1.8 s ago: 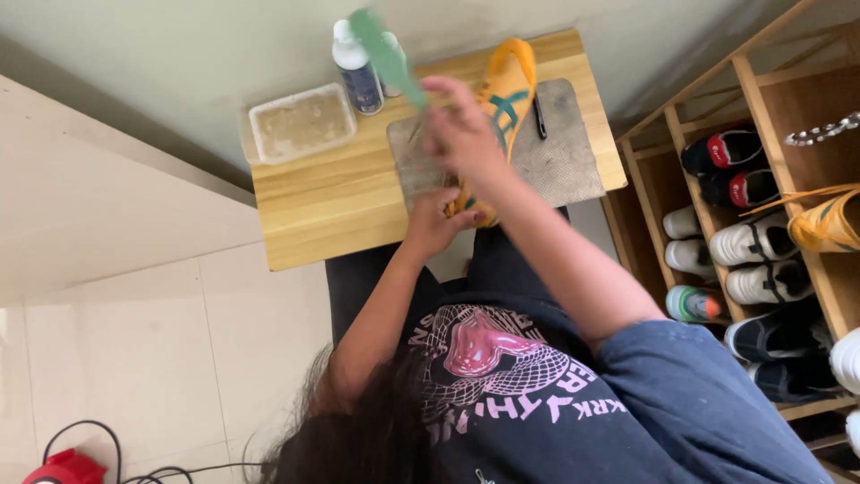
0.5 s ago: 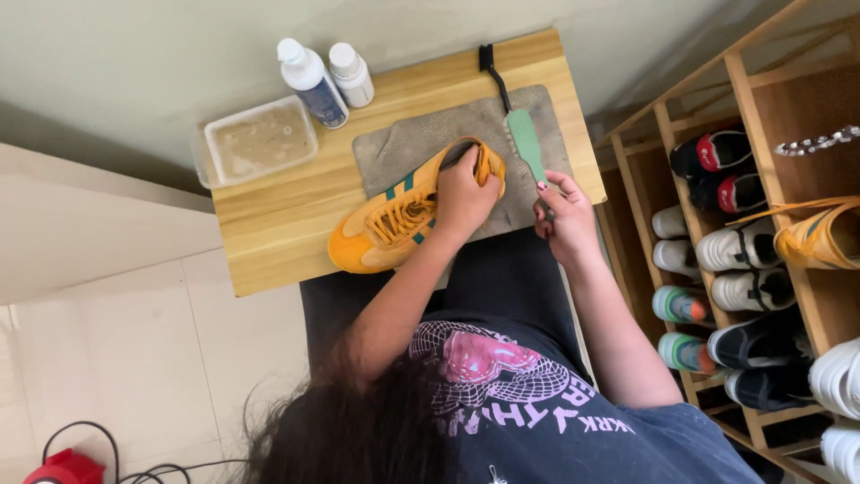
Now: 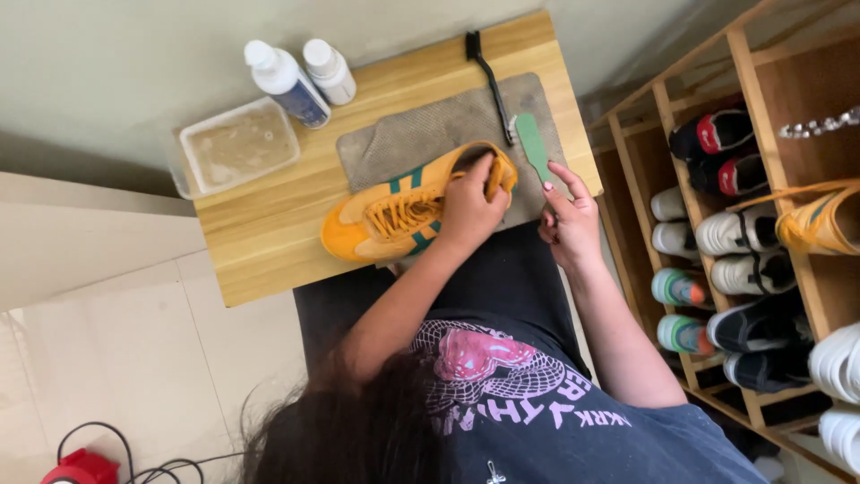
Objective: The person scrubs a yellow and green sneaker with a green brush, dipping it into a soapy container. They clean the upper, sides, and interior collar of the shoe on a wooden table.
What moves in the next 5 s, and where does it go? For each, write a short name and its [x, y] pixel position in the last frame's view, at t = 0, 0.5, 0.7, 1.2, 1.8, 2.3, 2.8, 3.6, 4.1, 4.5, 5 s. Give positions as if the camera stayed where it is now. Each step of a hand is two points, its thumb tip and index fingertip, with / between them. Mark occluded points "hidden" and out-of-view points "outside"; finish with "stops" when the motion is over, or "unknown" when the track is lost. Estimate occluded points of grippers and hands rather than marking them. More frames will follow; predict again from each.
yellow sneaker with green stripes: [410, 208] [416, 217] [417, 218] [421, 224] [427, 223] [426, 223] [417, 213] [411, 201] stops
green scrub brush: [535, 152] [526, 167] [524, 168] [520, 171] [524, 162] [522, 175] [523, 166] stops
left hand: [500, 188]/[493, 150] [507, 210]/[505, 180] [506, 209]/[509, 195] [508, 216]/[511, 210] [516, 216]/[523, 205] [517, 215]/[521, 199] [508, 205]/[501, 201] [497, 189]/[493, 164] [494, 188]/[496, 174] stops
right hand: [546, 185]/[549, 164] [543, 203]/[545, 186] [539, 204]/[542, 184] [545, 205]/[544, 188] [551, 197]/[545, 183] [546, 206]/[544, 188] [540, 207]/[541, 189] [532, 206]/[530, 183] stops

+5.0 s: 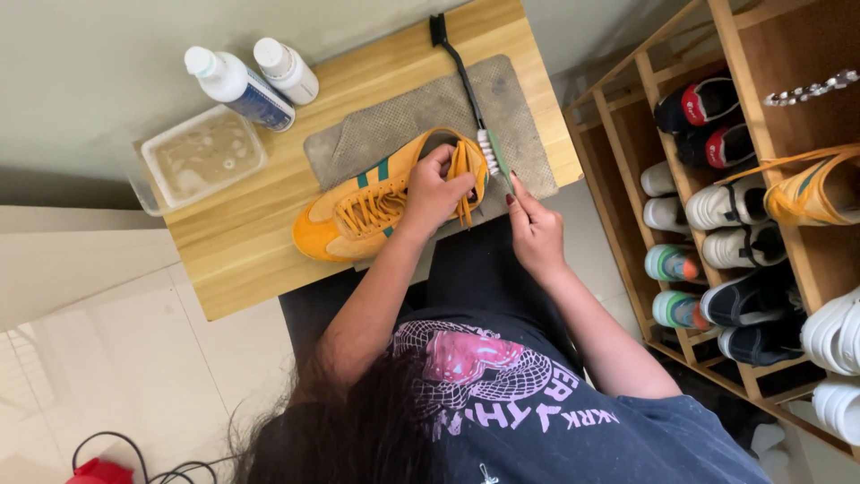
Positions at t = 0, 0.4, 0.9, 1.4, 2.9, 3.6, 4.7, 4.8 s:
green scrub brush: [496, 157] [494, 155] [496, 171] [493, 169] [516, 177] [508, 162] [502, 158] [497, 153]
left hand: [469, 182]/[472, 164] [470, 183]/[474, 164] [470, 181]/[473, 162] [471, 179]/[476, 164] [462, 173]/[475, 148] [306, 257]/[307, 202] [410, 179]/[387, 174] [403, 169]/[382, 163]
right hand: [511, 198]/[510, 174] [513, 199]/[508, 176] [507, 215]/[506, 189] [507, 215]/[504, 189] [536, 224]/[534, 197] [525, 208]/[524, 184] [520, 206]/[521, 182] [511, 198]/[513, 175]

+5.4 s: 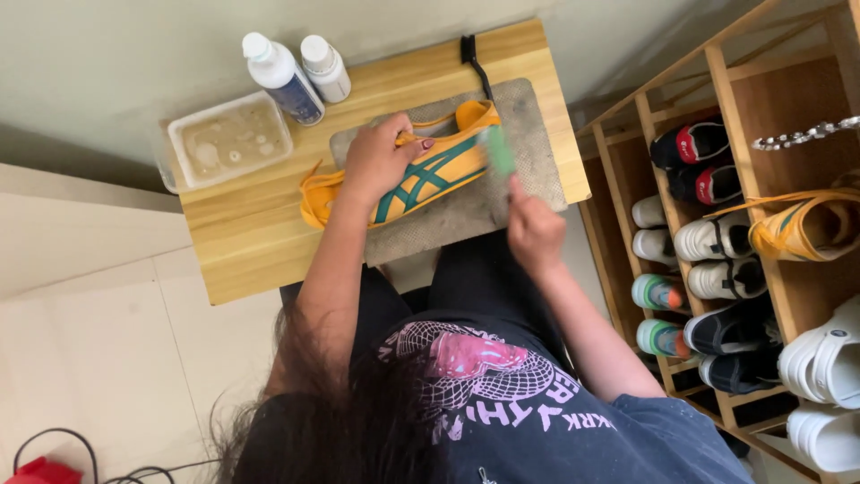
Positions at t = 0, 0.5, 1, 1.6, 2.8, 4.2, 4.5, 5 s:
yellow sneaker with green stripes: [407, 172] [407, 167] [404, 165] [405, 166] [399, 203] [406, 194] [370, 195] [357, 216]
green scrub brush: [499, 151] [470, 172] [498, 148] [507, 148] [525, 190] [551, 147] [539, 133] [327, 131]
left hand: [425, 148]/[412, 143] [425, 143]/[412, 136] [421, 138]/[411, 131] [421, 138]/[411, 133] [476, 175]/[470, 174] [445, 204]/[436, 206] [439, 196]/[433, 198] [431, 210]/[425, 221]
right hand: [513, 199]/[509, 182] [484, 216]/[480, 196] [504, 200]/[501, 176] [513, 199]/[511, 173] [537, 225]/[534, 202] [568, 184]/[564, 163] [556, 178]/[554, 151] [375, 156]/[358, 133]

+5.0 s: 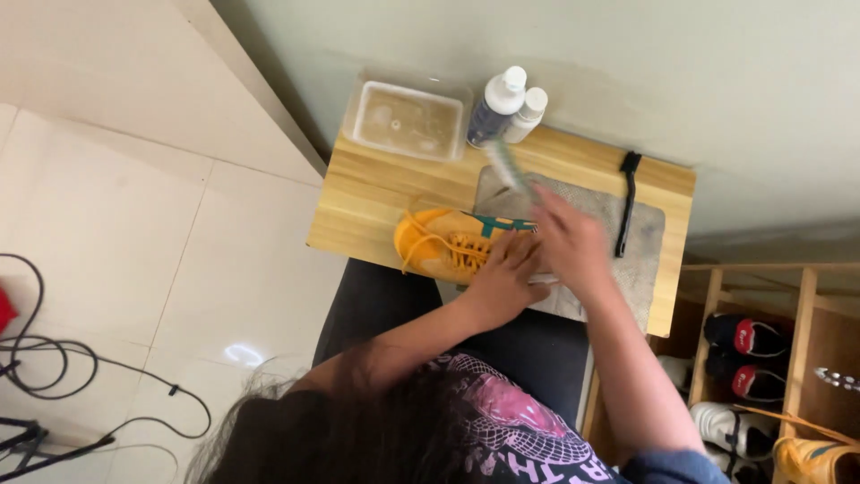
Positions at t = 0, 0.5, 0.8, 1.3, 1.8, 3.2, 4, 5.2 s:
yellow sneaker with green stripes: [484, 247] [472, 251] [474, 248] [473, 251] [483, 265] [506, 278] stops
green scrub brush: [511, 169] [382, 115] [382, 119] [381, 129] [404, 138] [595, 276] [602, 280] [588, 280]
left hand: [553, 280]/[543, 286] [544, 277]/[539, 271] [540, 274]/[542, 269] [542, 273]/[542, 265] [546, 270]/[542, 272] [539, 309]/[533, 316] stops
right hand: [537, 211]/[536, 186] [407, 138]/[398, 125] [408, 134]/[402, 126] [407, 142]/[397, 130] [428, 166]/[418, 149] [618, 314]/[616, 294] [620, 322]/[619, 305] [607, 325]/[604, 309]

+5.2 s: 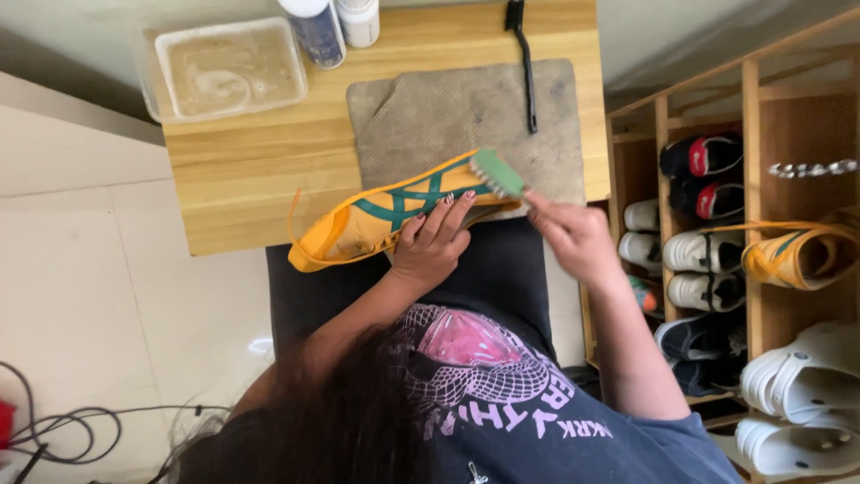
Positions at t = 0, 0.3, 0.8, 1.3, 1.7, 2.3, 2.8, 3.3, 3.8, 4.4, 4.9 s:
green scrub brush: [499, 175] [509, 168] [526, 168] [522, 166] [480, 168] [528, 157] [514, 174] [509, 173] [512, 173] [525, 178] [493, 182]
right hand: [532, 214]/[524, 199] [546, 204]/[536, 192] [563, 206]/[551, 191] [553, 202]/[546, 183] [521, 205]/[506, 191] [562, 191]/[550, 174] [548, 218]/[536, 194] [537, 223]/[531, 200] [544, 218]/[536, 196] [554, 221]/[545, 197] [516, 231]/[509, 210]

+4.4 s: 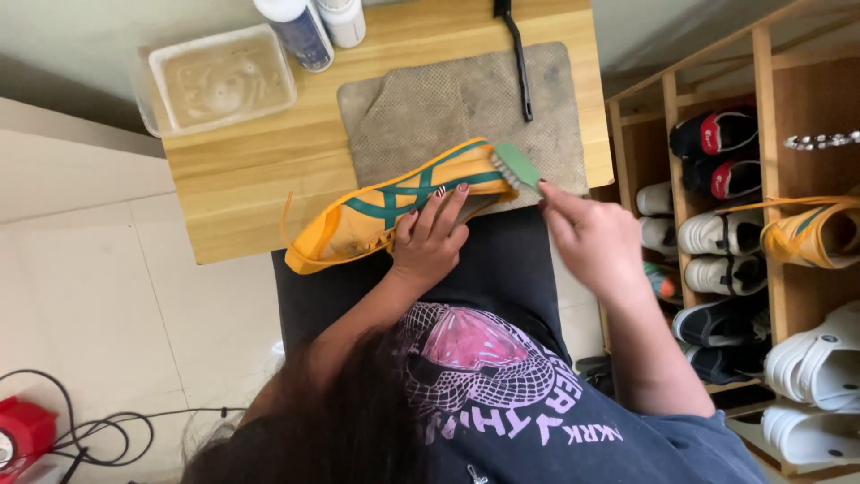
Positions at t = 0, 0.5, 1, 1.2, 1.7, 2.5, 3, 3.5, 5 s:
yellow sneaker with green stripes: [398, 204] [397, 205] [397, 205] [397, 204] [399, 203] [397, 204] [398, 203] [397, 203] [382, 175]
green scrub brush: [519, 168] [485, 175] [508, 173] [499, 178] [516, 158] [511, 153] [514, 155] [503, 165] [492, 144]
left hand: [452, 224]/[454, 231] [448, 225]/[452, 233] [452, 224]/[455, 233] [452, 223]/[455, 232] [454, 222]/[457, 228] [449, 224]/[453, 232] [450, 222]/[455, 227] [450, 221]/[455, 229] [468, 180]/[460, 182]
right hand: [550, 211]/[541, 187] [510, 223]/[503, 203] [542, 219]/[531, 198] [531, 232]/[520, 205] [540, 207]/[532, 182] [535, 196]/[532, 175] [538, 198]/[533, 178] [537, 205]/[530, 192] [515, 183]/[508, 161]

